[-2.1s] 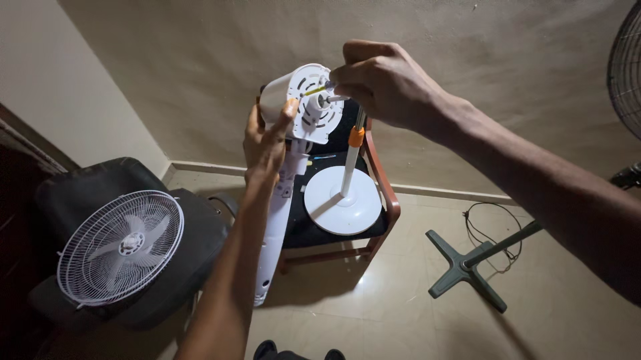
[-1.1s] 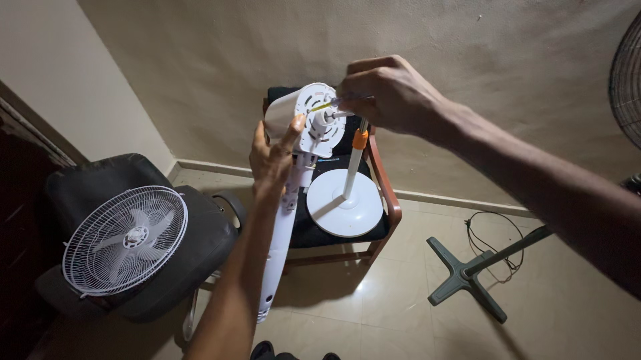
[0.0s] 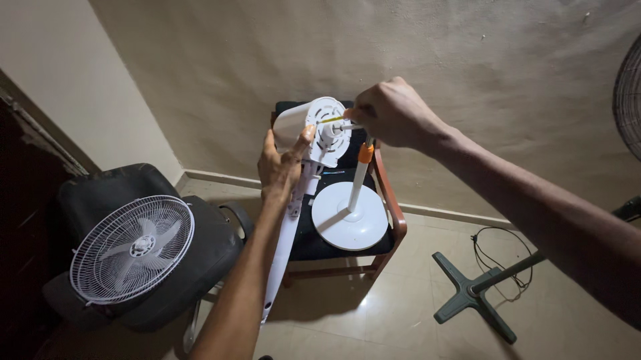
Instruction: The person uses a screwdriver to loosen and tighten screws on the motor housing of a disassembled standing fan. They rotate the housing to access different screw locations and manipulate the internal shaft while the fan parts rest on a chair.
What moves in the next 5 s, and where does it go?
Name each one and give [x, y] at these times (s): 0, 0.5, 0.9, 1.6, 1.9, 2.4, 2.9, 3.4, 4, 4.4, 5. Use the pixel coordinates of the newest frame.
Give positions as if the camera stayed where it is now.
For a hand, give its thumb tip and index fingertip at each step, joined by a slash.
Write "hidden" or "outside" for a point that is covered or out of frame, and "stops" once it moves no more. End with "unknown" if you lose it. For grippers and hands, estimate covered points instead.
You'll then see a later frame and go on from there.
white fan motor housing with control column: [309, 180] [306, 178] [308, 183] [306, 173] [310, 167] [314, 165] [316, 171] [321, 188] [322, 196] [320, 200] [319, 206]
yellow-shafted screwdriver with clear handle: [345, 117] [343, 115] [343, 118] [344, 114] [352, 103] [356, 100] [349, 109] [363, 119] [359, 128] [356, 137] [356, 145]
left hand: [310, 132]/[267, 133] [309, 131]/[268, 134] [311, 136]/[267, 137] [309, 129]/[270, 128] [313, 119]/[272, 119] [319, 113]/[275, 116] [318, 121]/[283, 124] [319, 140]/[283, 146] [319, 155]/[304, 146] [320, 153]/[291, 156] [320, 161]/[305, 167]
right hand: [351, 114]/[360, 120] [344, 118]/[343, 115] [345, 118]/[351, 118] [349, 110]/[356, 119] [350, 107]/[349, 100] [355, 99]/[358, 95] [356, 111]/[370, 113] [361, 124]/[361, 118] [356, 128]/[357, 122] [359, 125]/[368, 132] [363, 137]/[373, 148]

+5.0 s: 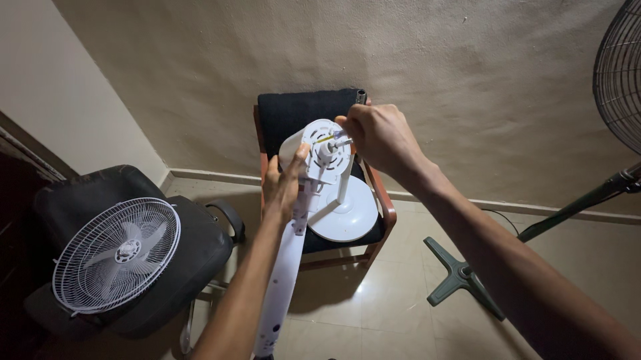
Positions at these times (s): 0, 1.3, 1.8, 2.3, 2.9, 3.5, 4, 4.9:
white fan motor housing with control column: [306, 198] [306, 175] [309, 177] [308, 183] [307, 186] [314, 178] stops
yellow-shafted screwdriver with clear handle: [339, 134] [342, 100] [341, 100] [341, 105] [388, 97] [373, 109] [371, 111] [367, 115]
left hand: [303, 152]/[290, 158] [303, 121]/[285, 128] [301, 122]/[279, 133] [297, 124]/[294, 141] [287, 129]/[300, 134] [292, 122]/[308, 123] [291, 122]/[307, 129] [291, 123]/[309, 131]
right hand: [345, 125]/[357, 135] [346, 89]/[349, 89] [345, 86]/[351, 87] [343, 91]/[343, 86] [394, 77]/[405, 79] [383, 94]/[390, 99] [379, 97]/[388, 101] [375, 100]/[382, 102]

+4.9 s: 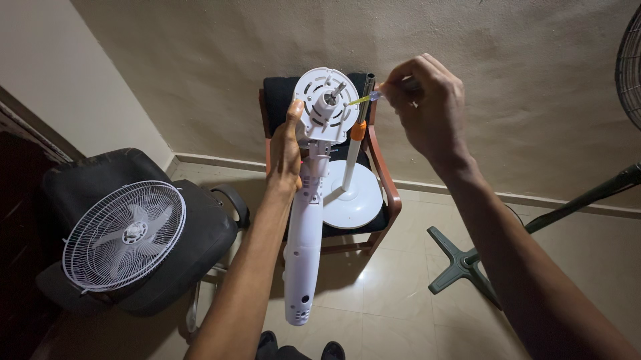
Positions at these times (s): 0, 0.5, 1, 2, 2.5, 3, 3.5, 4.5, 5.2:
white fan motor housing with control column: [317, 164] [311, 169] [305, 163] [301, 159] [305, 161] [304, 167] [297, 159] [309, 254] [376, 310]
yellow-shafted screwdriver with clear handle: [376, 96] [377, 112] [369, 107] [364, 98] [366, 97] [367, 103] [360, 95] [377, 203] [442, 256]
left hand: [296, 104]/[313, 114] [303, 112]/[274, 125] [296, 110]/[289, 109] [292, 104]/[277, 102] [295, 106]/[282, 104] [297, 111]/[281, 113] [289, 100]/[281, 103] [298, 203]/[297, 196] [372, 255]/[381, 250]
right hand: [384, 81]/[391, 82] [383, 108]/[388, 114] [374, 108]/[375, 109] [373, 94]/[369, 92] [377, 92]/[371, 93] [375, 98]/[377, 114] [368, 97]/[364, 91] [385, 200]/[379, 194] [447, 245]/[465, 254]

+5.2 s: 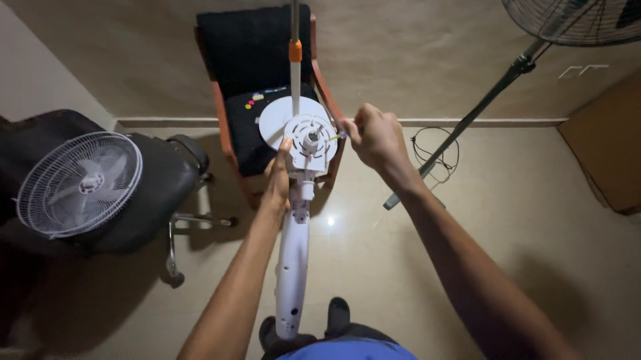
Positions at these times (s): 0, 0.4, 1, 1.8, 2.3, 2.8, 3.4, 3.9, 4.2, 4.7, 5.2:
white fan motor housing with control column: [301, 192] [298, 181] [339, 182] [287, 156] [247, 133] [233, 117] [244, 107] [243, 86] stops
yellow-shafted screwdriver with clear handle: [343, 135] [340, 128] [386, 134] [326, 98] [284, 76] [267, 65] [280, 57] [282, 26] [279, 21] [278, 22] [272, 22]
left hand: [287, 141]/[304, 148] [287, 135]/[298, 138] [335, 138]/[338, 146] [272, 107]/[276, 114] [230, 81]/[251, 89] [218, 67]/[241, 78] [233, 55]/[252, 71] [226, 29]/[249, 47] [219, 24]/[246, 39] stops
right hand: [344, 124]/[360, 130] [345, 126]/[346, 123] [387, 128]/[396, 128] [327, 92]/[334, 94] [289, 72]/[287, 71] [275, 62]/[274, 61] [281, 50]/[290, 58] [282, 18]/[287, 23] [280, 12]/[285, 18] [278, 13]/[284, 21] [273, 19]/[268, 14]

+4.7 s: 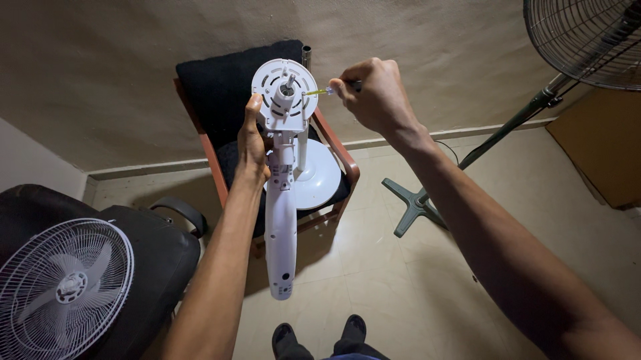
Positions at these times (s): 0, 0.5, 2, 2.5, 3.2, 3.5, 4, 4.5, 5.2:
white fan motor housing with control column: [281, 156] [281, 160] [280, 173] [277, 175] [266, 170] [261, 168] [253, 168] stops
yellow-shafted screwdriver with clear handle: [330, 90] [326, 94] [324, 106] [317, 110] [304, 101] [295, 95] [286, 100] [291, 95] [286, 95]
left hand: [258, 103]/[275, 103] [257, 105]/[274, 107] [261, 121]/[270, 123] [257, 123]/[270, 128] [239, 117]/[258, 119] [233, 115]/[251, 115] [221, 114]/[238, 110] [210, 115]/[231, 109] [213, 118]/[235, 115]
right hand: [331, 81]/[336, 88] [328, 89]/[321, 86] [338, 107]/[322, 98] [328, 102]/[322, 104] [312, 94]/[325, 102] [303, 89]/[293, 85] [288, 94]/[290, 96] [292, 88]/[290, 87] [287, 92]/[290, 90]

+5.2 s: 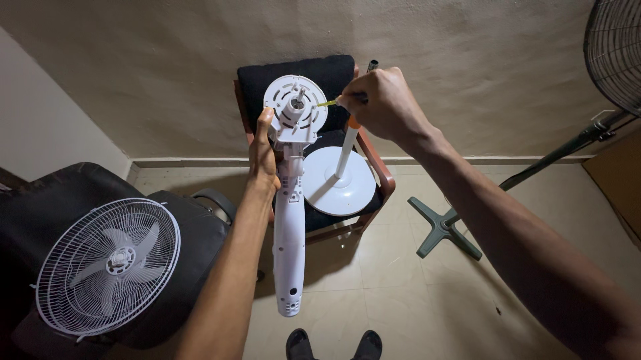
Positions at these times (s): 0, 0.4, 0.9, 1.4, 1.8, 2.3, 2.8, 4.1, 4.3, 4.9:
white fan motor housing with control column: [291, 167] [290, 167] [289, 167] [289, 167] [291, 174] [296, 205] [293, 211] [308, 220] [306, 222] [305, 227]
yellow-shafted screwdriver with clear handle: [340, 101] [338, 103] [337, 103] [336, 103] [339, 111] [351, 153] [341, 169] [307, 155] [304, 157] [302, 165]
left hand: [270, 115]/[283, 116] [267, 115]/[282, 116] [266, 116]/[281, 117] [266, 113]/[280, 111] [272, 120]/[283, 124] [288, 153]/[298, 154] [270, 158]/[301, 158] [280, 174]/[311, 183] [278, 175]/[310, 184] [289, 182]/[315, 196]
right hand: [342, 98]/[344, 97] [341, 99]/[342, 100] [339, 99]/[340, 101] [341, 101]/[341, 102] [344, 109]/[344, 109] [354, 155]/[352, 148] [343, 174]/[343, 167] [296, 175]/[308, 159] [296, 172]/[309, 163] [297, 176]/[311, 169]

